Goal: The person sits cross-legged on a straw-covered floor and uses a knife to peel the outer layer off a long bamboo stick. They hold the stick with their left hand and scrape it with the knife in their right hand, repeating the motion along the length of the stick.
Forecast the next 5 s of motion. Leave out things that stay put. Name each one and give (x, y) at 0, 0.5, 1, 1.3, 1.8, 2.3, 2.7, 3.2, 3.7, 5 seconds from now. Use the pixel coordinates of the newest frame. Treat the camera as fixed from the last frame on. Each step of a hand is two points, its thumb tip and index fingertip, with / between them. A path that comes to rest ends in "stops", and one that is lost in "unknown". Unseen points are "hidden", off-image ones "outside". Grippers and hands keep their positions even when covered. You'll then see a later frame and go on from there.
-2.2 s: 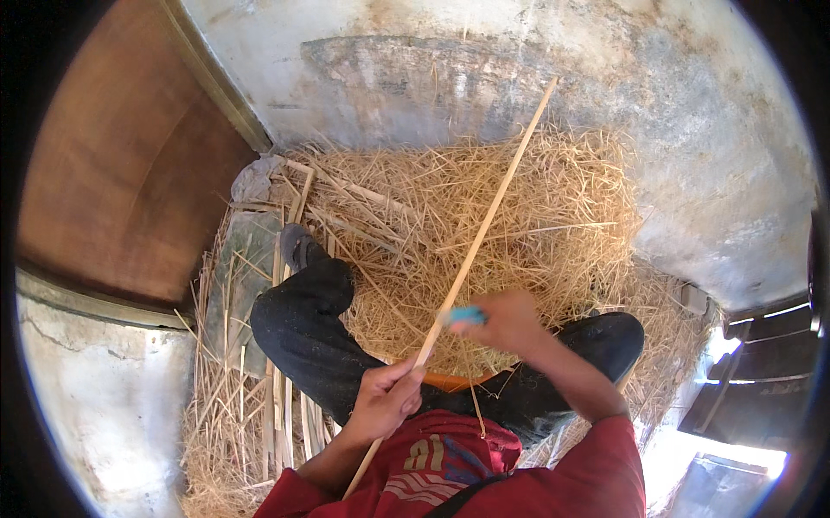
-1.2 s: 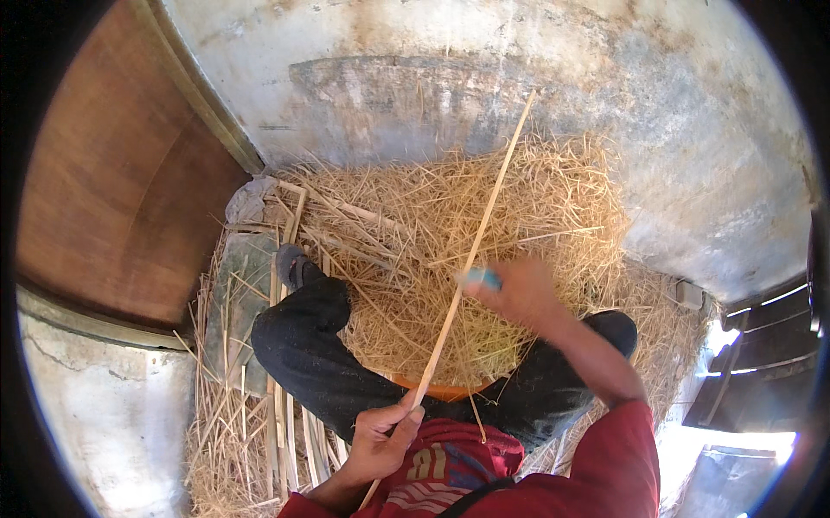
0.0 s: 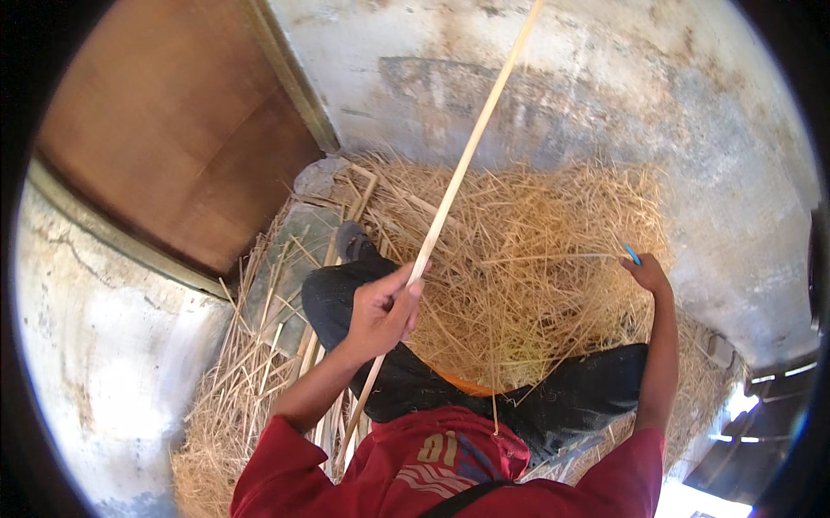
long pale bamboo strip: (436, 231) (326, 90) (503, 221) (514, 258) (479, 303) (470, 332) (490, 328) (492, 327) (498, 337) (489, 325)
blue utility knife: (632, 255) (614, 241) (606, 235) (621, 226) (571, 227) (499, 321) (552, 271) (507, 331) (586, 259) (493, 350)
left hand: (416, 286)/(427, 263) (367, 103)/(386, 88) (495, 219)/(511, 224) (447, 347)/(441, 325) (429, 375)/(445, 379) (435, 388)/(443, 380) (438, 402)/(444, 397) (442, 391)/(459, 398) (440, 409)/(456, 414) (436, 390)/(439, 412)
right hand: (621, 261)/(638, 274) (595, 239)/(600, 252) (588, 207)/(569, 219) (605, 202)/(600, 233) (549, 223)/(556, 238) (481, 334)/(522, 330) (532, 276)/(563, 288) (485, 346)/(522, 345) (579, 258)/(590, 273) (491, 337)/(529, 338)

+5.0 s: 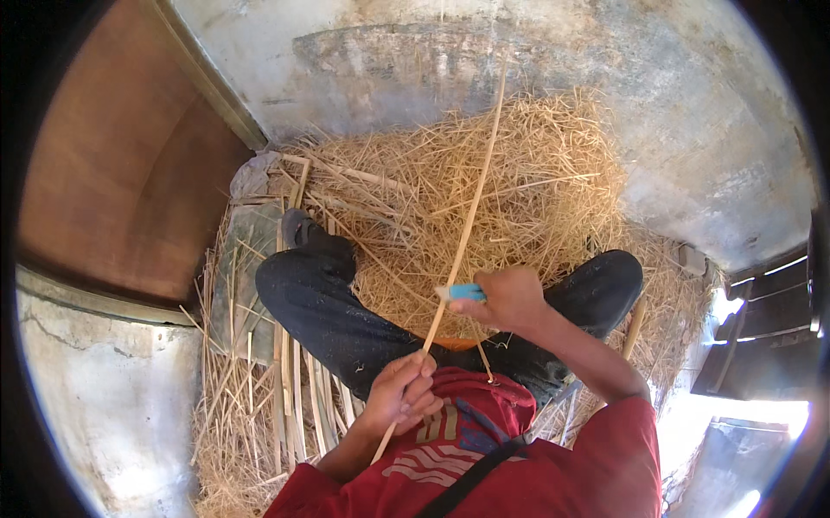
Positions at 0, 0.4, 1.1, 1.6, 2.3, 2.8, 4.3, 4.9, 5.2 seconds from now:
long pale bamboo strip: (456, 264) (468, 250) (450, 263) (435, 250) (447, 250) (421, 237) (481, 270) (458, 250) (511, 309)
blue utility knife: (467, 293) (553, 190) (474, 255) (554, 172) (483, 215) (492, 232) (536, 172) (466, 278) (472, 268)
left hand: (421, 347)/(430, 369) (417, 370)/(429, 392) (418, 357)/(430, 375) (398, 361)/(413, 378) (419, 344)/(428, 355) (387, 361)/(400, 368) (437, 378)/(442, 382) (421, 361)/(433, 353) (431, 406)/(440, 407)
right hand: (462, 278)/(501, 272) (535, 184)/(553, 201) (455, 269)/(495, 255) (535, 161)/(548, 186) (463, 232)/(504, 210) (474, 234)/(502, 239) (515, 169)/(542, 194) (447, 292)/(487, 277) (568, 167)/(577, 180)

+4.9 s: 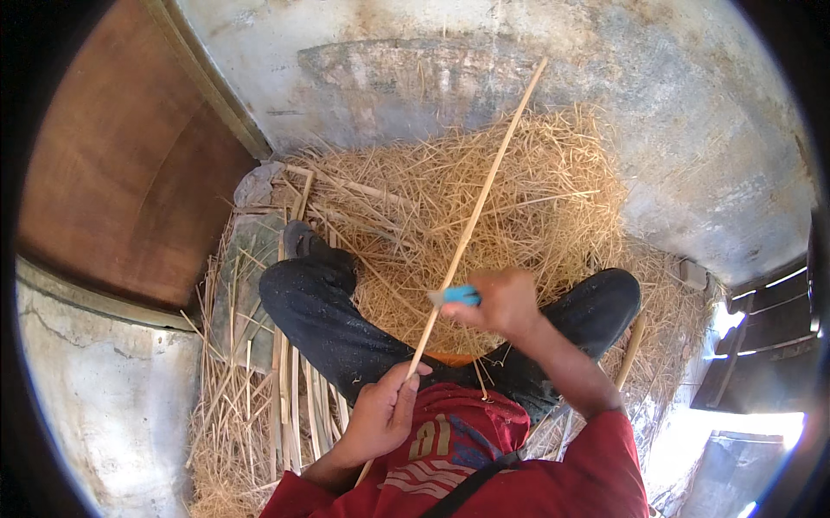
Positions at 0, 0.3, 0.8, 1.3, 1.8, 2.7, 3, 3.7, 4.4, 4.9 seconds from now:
long pale bamboo strip: (453, 269) (505, 329) (457, 264) (461, 268) (493, 266) (455, 252) (453, 255) (449, 247) (453, 247) (439, 244)
blue utility knife: (460, 297) (466, 287) (477, 271) (464, 303) (512, 247) (482, 238) (484, 236) (462, 277) (495, 181) (462, 251)
left hand: (414, 378)/(426, 370) (423, 422)/(433, 423) (419, 363)/(432, 347) (421, 367)/(428, 345) (426, 379)/(449, 377) (411, 358)/(430, 370) (413, 367)/(432, 374) (408, 363)/(426, 353) (387, 392)/(411, 401) (383, 392)/(404, 401)
right hand: (442, 311)/(482, 296) (566, 184)/(576, 197) (452, 292)/(492, 282) (446, 325)/(478, 297) (497, 244)/(523, 256) (463, 249)/(497, 245) (456, 267)/(492, 258) (447, 290)/(484, 276) (440, 282)/(481, 264) (444, 271)/(489, 244)

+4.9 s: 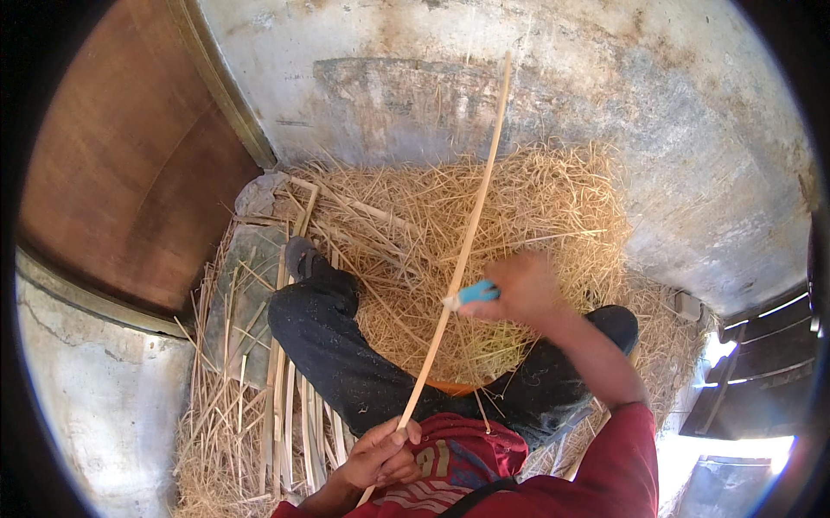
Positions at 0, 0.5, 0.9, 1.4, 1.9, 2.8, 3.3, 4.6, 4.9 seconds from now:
long pale bamboo strip: (455, 285) (455, 275) (454, 281) (454, 303) (476, 312) (499, 279) (489, 258) (457, 280) (460, 278)
blue utility knife: (477, 293) (459, 328) (476, 288) (479, 289) (531, 218) (565, 206) (499, 274) (475, 275) (488, 255)
left hand: (394, 427)/(413, 437) (395, 432)/(416, 442) (406, 432)/(425, 440) (413, 426)/(426, 433) (424, 434)/(433, 441) (441, 391)/(447, 392) (476, 296)/(480, 278) (442, 340)/(440, 313) (444, 330)/(444, 302)
right hand: (459, 312)/(503, 286) (446, 339)/(484, 313) (459, 314)/(499, 292) (464, 305)/(494, 286) (503, 216)/(522, 241) (543, 198)/(542, 215) (486, 286)/(516, 278) (463, 284)/(487, 279) (468, 271)/(489, 270)

